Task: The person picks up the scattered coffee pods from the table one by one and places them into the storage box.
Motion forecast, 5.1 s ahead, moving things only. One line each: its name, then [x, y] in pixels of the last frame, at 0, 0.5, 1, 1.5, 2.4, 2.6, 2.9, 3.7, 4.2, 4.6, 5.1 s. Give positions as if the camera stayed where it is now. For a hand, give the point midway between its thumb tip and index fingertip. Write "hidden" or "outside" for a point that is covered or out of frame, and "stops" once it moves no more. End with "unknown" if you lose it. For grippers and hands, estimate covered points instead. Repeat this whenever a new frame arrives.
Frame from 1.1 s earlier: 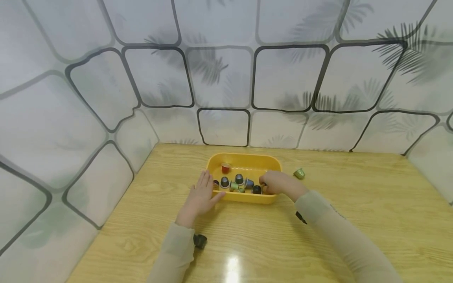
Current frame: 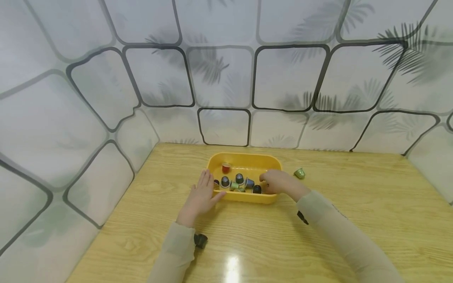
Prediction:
right hand: [263, 186] [262, 180] [276, 173] [292, 170] [305, 170] [308, 170] [310, 170] [297, 174] [297, 178] [298, 179] [298, 175]

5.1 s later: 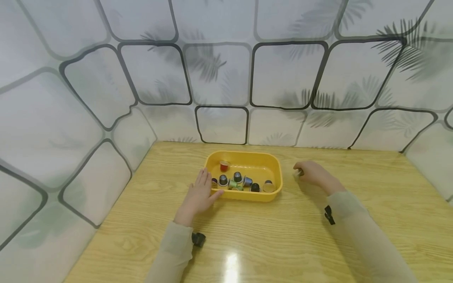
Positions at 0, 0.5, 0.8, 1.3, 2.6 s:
green coffee pod: [299, 172] [297, 169] [295, 168] [284, 165] hidden
right hand: [296, 173] [292, 170] [291, 169] [281, 166] unknown

